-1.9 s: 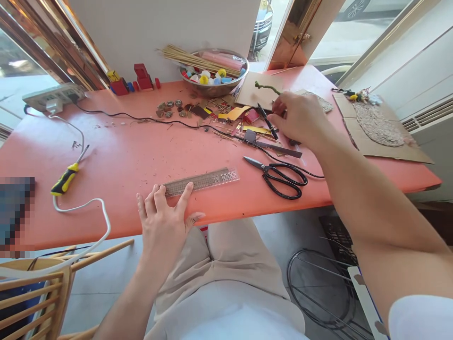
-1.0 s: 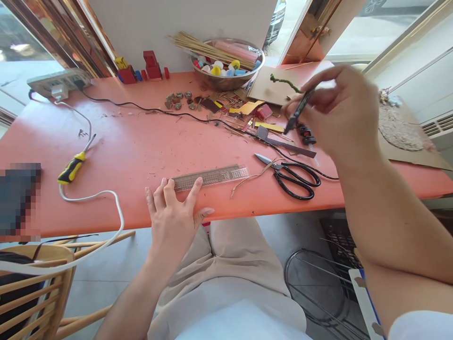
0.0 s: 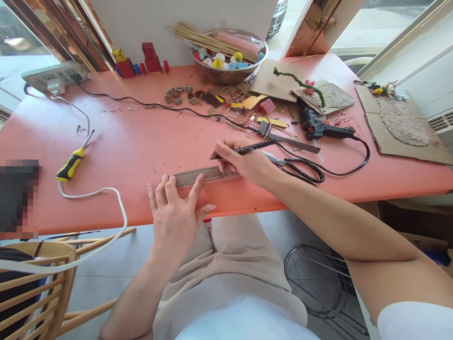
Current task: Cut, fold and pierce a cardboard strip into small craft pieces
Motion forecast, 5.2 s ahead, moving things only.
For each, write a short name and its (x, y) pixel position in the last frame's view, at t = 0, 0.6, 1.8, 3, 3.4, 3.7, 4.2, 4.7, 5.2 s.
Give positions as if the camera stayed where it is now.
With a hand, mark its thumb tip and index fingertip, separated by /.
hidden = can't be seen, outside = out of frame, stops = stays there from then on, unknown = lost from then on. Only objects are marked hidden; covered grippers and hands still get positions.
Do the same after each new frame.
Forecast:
black marker pen: (248, 148) (246, 141) (245, 146) (259, 214) (279, 214) (299, 213) (270, 203) (258, 179) (224, 178)
clear plastic ruler: (209, 176) (208, 176) (208, 176) (219, 207) (228, 191) (248, 167) (227, 175) (219, 166) (220, 164)
brown cardboard strip: (205, 175) (204, 175) (204, 175) (209, 194) (209, 194) (220, 190) (208, 209) (202, 201) (203, 208)
left hand: (205, 199)/(198, 176) (209, 200)/(199, 176) (209, 200)/(198, 176) (185, 213)/(188, 196) (188, 216)/(183, 191) (235, 218)/(225, 184) (210, 210)/(212, 198) (192, 212)/(200, 195) (196, 217)/(201, 200)
right hand: (205, 140)/(214, 161) (214, 155)/(227, 155) (208, 149)/(224, 151) (234, 204)/(247, 206) (252, 195)/(270, 203) (267, 184)/(295, 194) (251, 180)/(268, 189) (251, 165)/(250, 171) (225, 170)/(218, 176)

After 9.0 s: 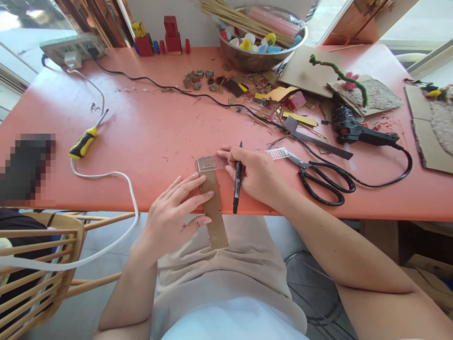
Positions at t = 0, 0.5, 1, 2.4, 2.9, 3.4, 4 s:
black marker pen: (238, 179) (236, 180) (237, 180) (242, 164) (246, 188) (249, 152) (227, 128)
clear plastic ruler: (239, 159) (240, 159) (240, 159) (249, 152) (246, 148) stops
brown cardboard strip: (212, 204) (212, 204) (212, 204) (212, 201) (211, 201) (218, 191) (208, 144)
left hand: (206, 210)/(212, 195) (205, 210)/(211, 195) (206, 212)/(212, 194) (197, 197)/(202, 181) (189, 194)/(219, 186) (196, 185)/(195, 185) (200, 161)/(189, 156)
right hand: (228, 166)/(228, 172) (228, 165)/(228, 173) (229, 166)/(224, 174) (236, 156)/(233, 159) (239, 175)/(239, 180) (265, 149)/(251, 134) (310, 183)/(320, 190)

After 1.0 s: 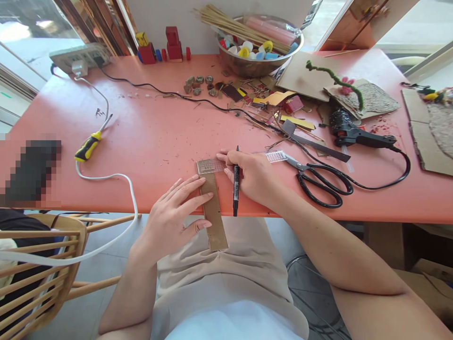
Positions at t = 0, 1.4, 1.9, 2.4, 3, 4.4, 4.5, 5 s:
black marker pen: (236, 182) (241, 166) (246, 190) (249, 155) (227, 132) (227, 132) hidden hidden
clear plastic ruler: (239, 161) (247, 155) (243, 151) stops
brown cardboard strip: (212, 206) (211, 203) (210, 203) (217, 194) (207, 148) (217, 117) (222, 121) (221, 127)
black-handled scissors: (314, 178) (314, 178) (314, 178) (314, 178) (308, 178) (260, 140) (260, 145) (261, 147)
left hand: (206, 214)/(211, 196) (197, 199)/(202, 183) (189, 196)/(218, 189) (196, 187)/(195, 187) (199, 164)/(189, 159) (235, 111)/(223, 122) (239, 115)/(225, 127) (242, 124)/(228, 131)
right hand: (228, 169)/(223, 176) (235, 159)/(231, 162) (237, 178)/(237, 183) (263, 152)/(250, 138) (308, 185)/(318, 192) (244, 149)/(256, 154) (244, 154)/(253, 158) (245, 158)/(253, 161)

